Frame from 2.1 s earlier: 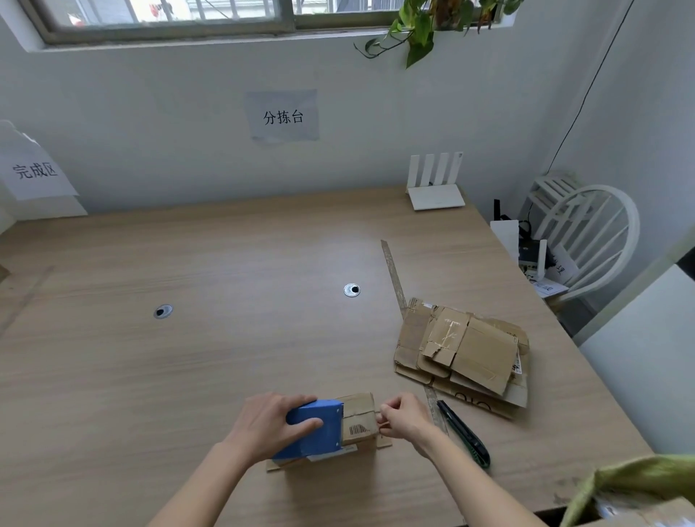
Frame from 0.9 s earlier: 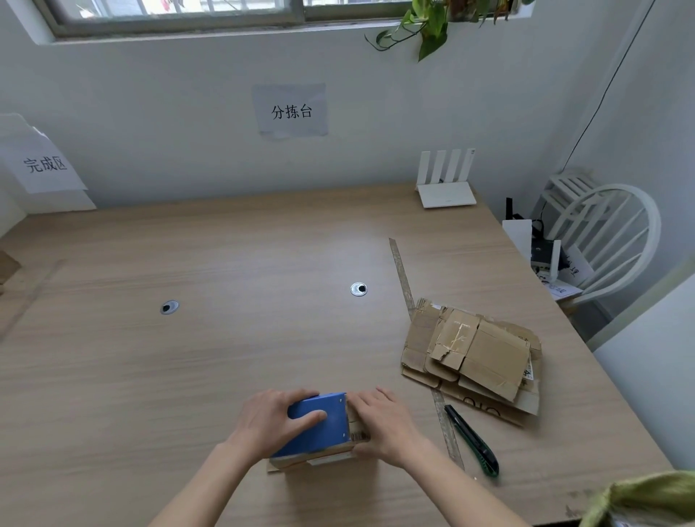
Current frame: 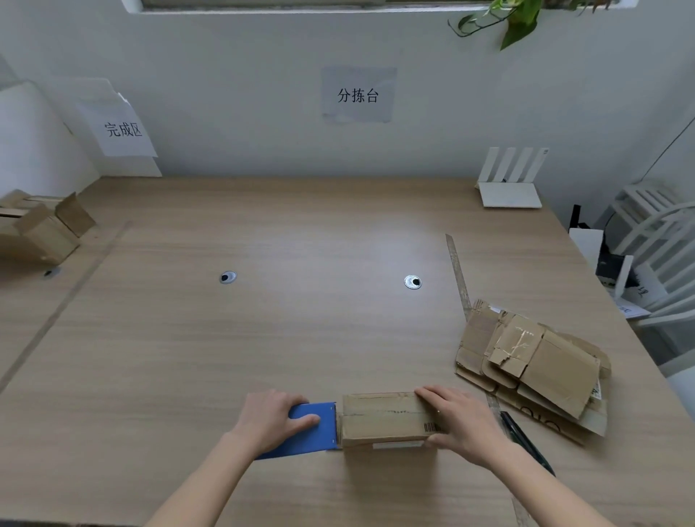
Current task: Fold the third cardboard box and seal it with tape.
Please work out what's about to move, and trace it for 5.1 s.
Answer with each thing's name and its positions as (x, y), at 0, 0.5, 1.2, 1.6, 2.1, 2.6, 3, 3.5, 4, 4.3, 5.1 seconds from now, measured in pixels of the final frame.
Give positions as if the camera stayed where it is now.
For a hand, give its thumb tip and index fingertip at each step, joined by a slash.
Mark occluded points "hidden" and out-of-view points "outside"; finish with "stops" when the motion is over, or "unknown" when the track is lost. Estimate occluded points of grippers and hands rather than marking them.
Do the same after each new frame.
small brown cardboard box with red print: (389, 420) (385, 420) (387, 424) (386, 423) (388, 418) (397, 397) (382, 393) (373, 387) (365, 392) stops
blue tape dispenser: (299, 430) (283, 420) (282, 442) (268, 420) (269, 429) (269, 429) (269, 429) (269, 429) (273, 421) (271, 423) (298, 379)
left hand: (315, 413)/(309, 405) (299, 404)/(294, 405) (295, 430)/(277, 427) (274, 460)/(269, 418) (356, 406)/(339, 389) (356, 395)/(327, 378) (387, 420)/(369, 379) (373, 406)/(364, 370) (291, 424)/(276, 395) (280, 430)/(267, 398) (298, 379)/(299, 349)
right hand: (422, 438)/(415, 382) (421, 438)/(412, 382) (422, 442)/(414, 384) (422, 442)/(411, 386) (418, 442)/(414, 386) (410, 429)/(433, 386) (401, 405)/(407, 385) (385, 398)/(389, 374) (388, 390)/(392, 367) (363, 423)/(371, 384) (361, 371)/(363, 352)

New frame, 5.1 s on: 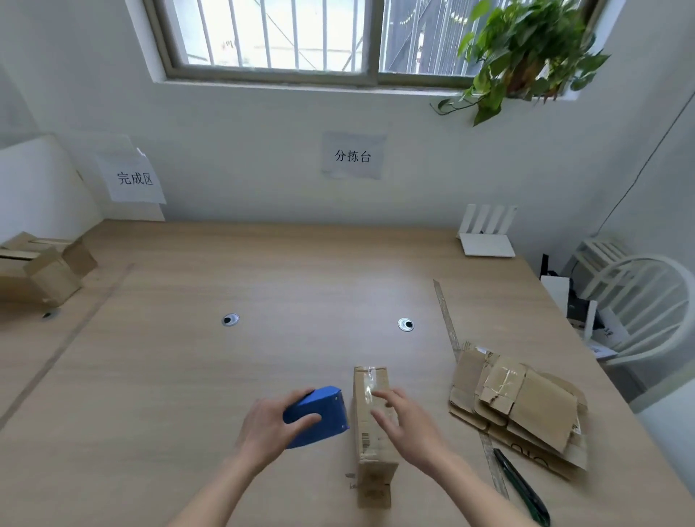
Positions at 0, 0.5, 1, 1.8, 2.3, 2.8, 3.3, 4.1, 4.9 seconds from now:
small brown cardboard box with red print: (372, 431) (372, 431) (372, 431) (372, 431) (372, 431) (372, 431) (362, 421) (372, 425) (373, 419)
blue tape dispenser: (314, 417) (324, 357) (317, 395) (319, 473) (321, 470) (321, 470) (312, 468) (317, 463) (301, 464)
left hand: (316, 417)/(315, 389) (327, 353)/(328, 325) (321, 384)/(323, 355) (330, 461)/(325, 441) (332, 459)/(329, 439) (330, 462)/(330, 445) (322, 461)/(321, 443) (326, 459)/(304, 451) (303, 507)/(299, 462)
right hand: (371, 409)/(371, 391) (357, 344)/(355, 331) (361, 383)/(365, 393) (398, 458)/(405, 477) (400, 459)/(404, 476) (408, 467)/(418, 452) (363, 447)/(361, 414) (377, 453)/(371, 420) (352, 465)/(366, 430)

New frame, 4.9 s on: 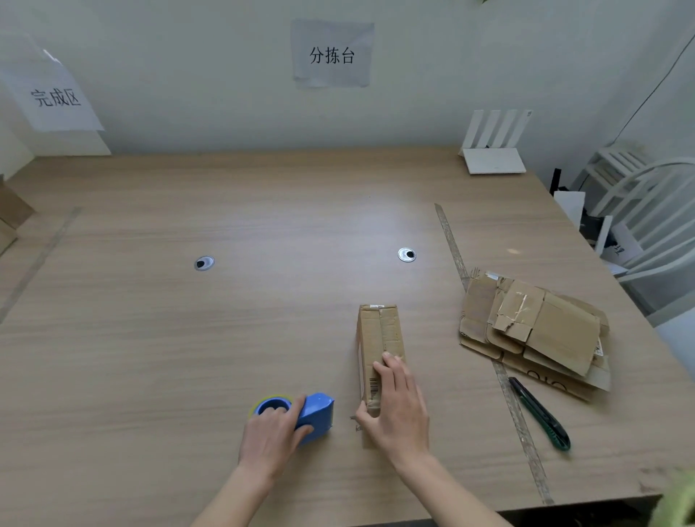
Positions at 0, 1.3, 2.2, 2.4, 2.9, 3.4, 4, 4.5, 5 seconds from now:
small brown cardboard box with red print: (379, 359) (381, 367) (385, 364) (380, 363) (380, 358) (389, 346) (381, 350) (382, 350) (387, 358)
blue tape dispenser: (298, 417) (303, 416) (303, 416) (303, 416) (303, 416) (303, 416) (303, 416) (303, 416) (312, 422)
left hand: (306, 456)/(297, 411) (377, 422)/(375, 387) (393, 401)/(382, 369) (368, 366)/(364, 342) (366, 377)/(364, 328) (396, 387)/(375, 343) (398, 388)/(387, 352) (341, 413)/(324, 377) (311, 426)/(299, 391)
right hand: (358, 411)/(372, 371) (406, 412)/(384, 372) (398, 400)/(390, 356) (386, 388)/(409, 334) (430, 392)/(397, 338) (446, 364)/(421, 327) (411, 365)/(396, 338) (412, 359)/(400, 337) (418, 359)/(410, 332)

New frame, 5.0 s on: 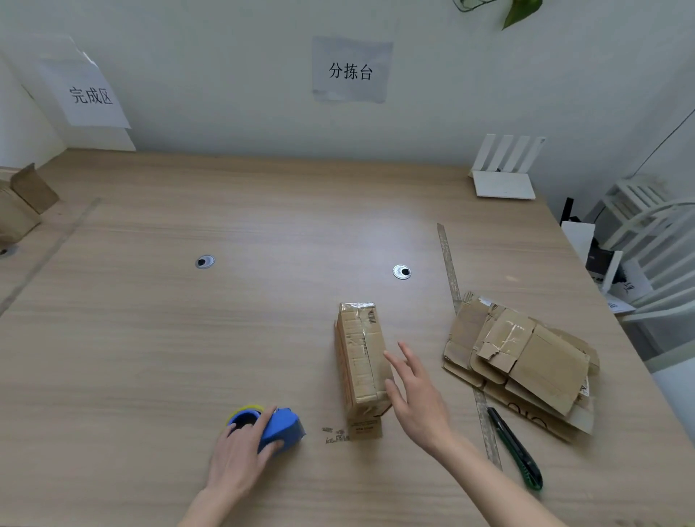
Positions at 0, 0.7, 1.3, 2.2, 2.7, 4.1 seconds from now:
blue tape dispenser: (267, 430) (347, 338) (441, 395) (407, 442) (399, 430) (395, 456)
left hand: (278, 433)/(272, 397) (331, 332)/(329, 284) (373, 342)/(366, 288) (356, 369)/(353, 315) (356, 376)/(353, 323) (354, 393)/(352, 338)
right hand: (388, 379)/(385, 351) (357, 312)/(342, 309) (388, 325)/(381, 316) (415, 329)/(412, 332) (390, 363)/(363, 355) (369, 364)/(368, 367)

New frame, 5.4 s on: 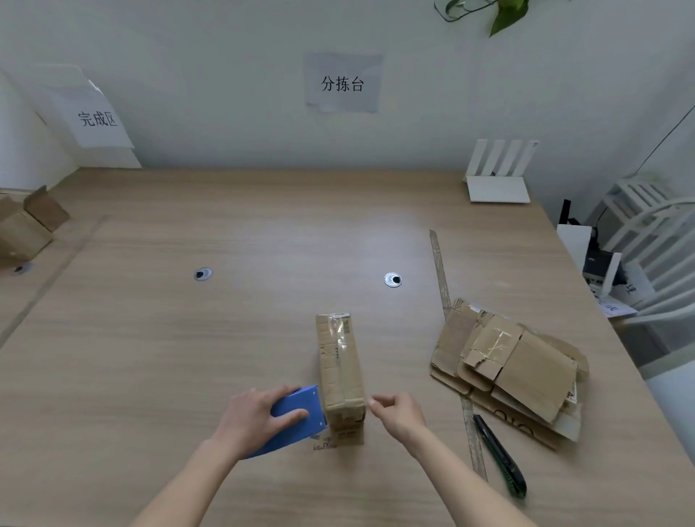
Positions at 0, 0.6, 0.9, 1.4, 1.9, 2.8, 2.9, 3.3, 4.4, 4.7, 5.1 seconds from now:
small brown cardboard box with red print: (341, 375) (339, 371) (339, 370) (343, 368) (343, 367) (345, 372) (345, 372) (344, 372) (343, 279) (320, 189) (231, 139)
blue tape dispenser: (289, 420) (253, 419) (259, 414) (249, 422) (231, 432) (237, 435) (237, 435) (237, 435) (237, 435) hidden hidden
left hand: (304, 408)/(304, 383) (293, 412)/(294, 385) (299, 411)/(297, 385) (288, 434)/(277, 416) (281, 477)/(274, 428) (337, 420)/(333, 390) (336, 423)/(332, 391) (335, 414)/(332, 387) (340, 300)/(329, 282) (318, 216)/(297, 210) (232, 167)/(169, 113)
right hand: (364, 402)/(373, 399) (329, 397)/(331, 361) (329, 398)/(331, 361) (326, 403)/(333, 359) (321, 402)/(335, 366) (344, 410)/(337, 368) (343, 410)/(337, 368) (356, 418)/(336, 369) (363, 252)/(361, 267) (350, 201)/(355, 203) (284, 142)/(287, 82)

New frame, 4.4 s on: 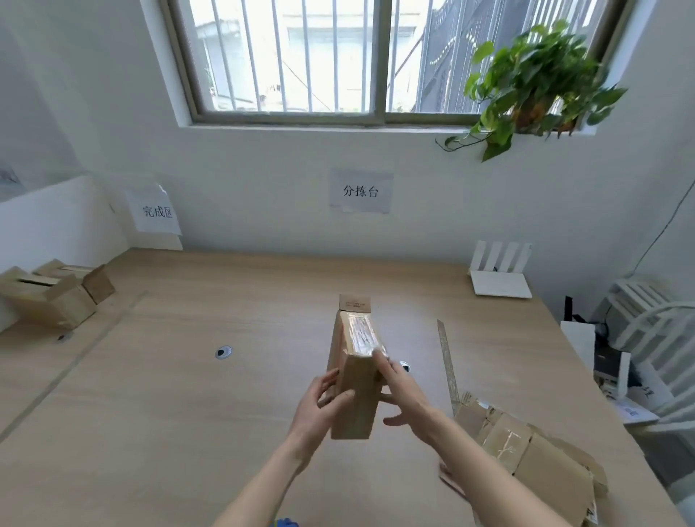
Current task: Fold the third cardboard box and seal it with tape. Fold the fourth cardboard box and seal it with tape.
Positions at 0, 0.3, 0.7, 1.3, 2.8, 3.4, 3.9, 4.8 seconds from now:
small brown cardboard box with red print: (355, 372) (341, 298) (290, 271) (150, 282) (17, 330) (29, 325) stops
left hand: (352, 392)/(343, 374) (339, 323)/(322, 314) (286, 297)/(245, 254) (104, 315)/(54, 264) outside outside outside outside
right hand: (373, 350)/(371, 362) (364, 313)/(368, 311) (322, 282)/(326, 241) (132, 300)/(162, 250) (6, 330)/(21, 304) (20, 337)/(38, 311) (23, 336)/(46, 325) (21, 337)/(50, 326)

